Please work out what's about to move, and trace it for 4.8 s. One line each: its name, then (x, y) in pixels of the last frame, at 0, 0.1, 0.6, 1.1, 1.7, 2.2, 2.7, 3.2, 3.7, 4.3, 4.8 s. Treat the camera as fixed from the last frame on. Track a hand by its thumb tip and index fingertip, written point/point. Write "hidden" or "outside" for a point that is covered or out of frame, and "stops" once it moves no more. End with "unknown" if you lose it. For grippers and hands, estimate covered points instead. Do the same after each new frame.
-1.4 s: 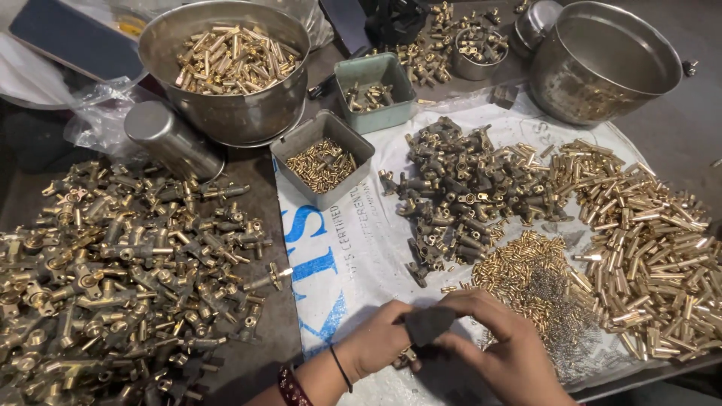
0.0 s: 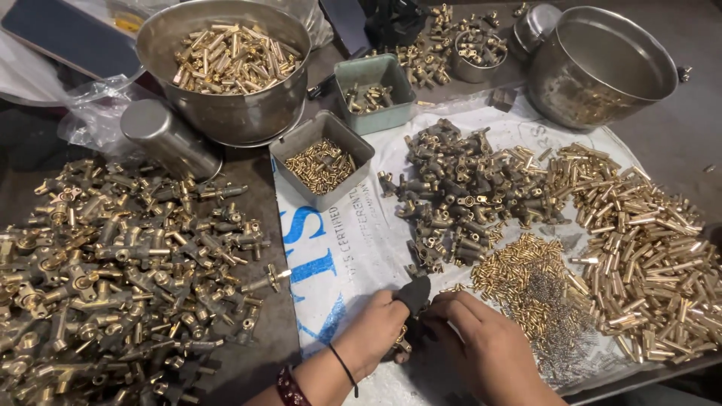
bunch of brass fittings: (402, 344) (402, 346) (407, 350) (409, 344) (417, 343) (414, 332) (422, 339) (421, 332) (416, 333) (400, 346) (396, 326)
small brass tube: hidden hidden hidden hidden hidden hidden (578, 275) (446, 308) hidden hidden hidden
left hand: (409, 301)/(417, 310) (414, 303)/(425, 317) (438, 313)/(441, 339) (430, 324)/(445, 315) (443, 334)/(450, 323) (441, 341)/(449, 322) (447, 339)/(450, 339) (445, 338)/(445, 331) (435, 336)/(442, 327) (430, 304)/(439, 327) (395, 271)/(419, 296)
right hand: (438, 330)/(434, 315) (436, 331)/(435, 315) (480, 272)/(488, 255) (521, 267)/(521, 252) (456, 320)/(455, 307) (465, 331)/(453, 317) (548, 274)/(551, 258) (462, 308)/(449, 300) (448, 318)/(441, 304) (457, 277)/(452, 263) (440, 305)/(440, 291)

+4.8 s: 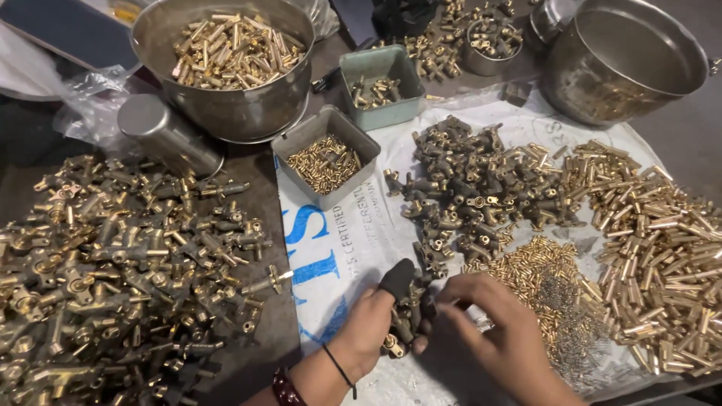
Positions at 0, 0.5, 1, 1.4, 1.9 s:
bunch of brass fittings: (400, 332) (403, 338) (408, 347) (411, 350) (417, 337)
left hand: (400, 274)/(425, 300) (408, 300)/(427, 307) (421, 300)/(432, 315) (440, 318)/(446, 330) (449, 321)/(449, 314)
right hand: (447, 312)/(447, 297) (435, 319)/(439, 305) (445, 323)/(447, 315) (473, 266)/(480, 243) (523, 275)/(526, 264)

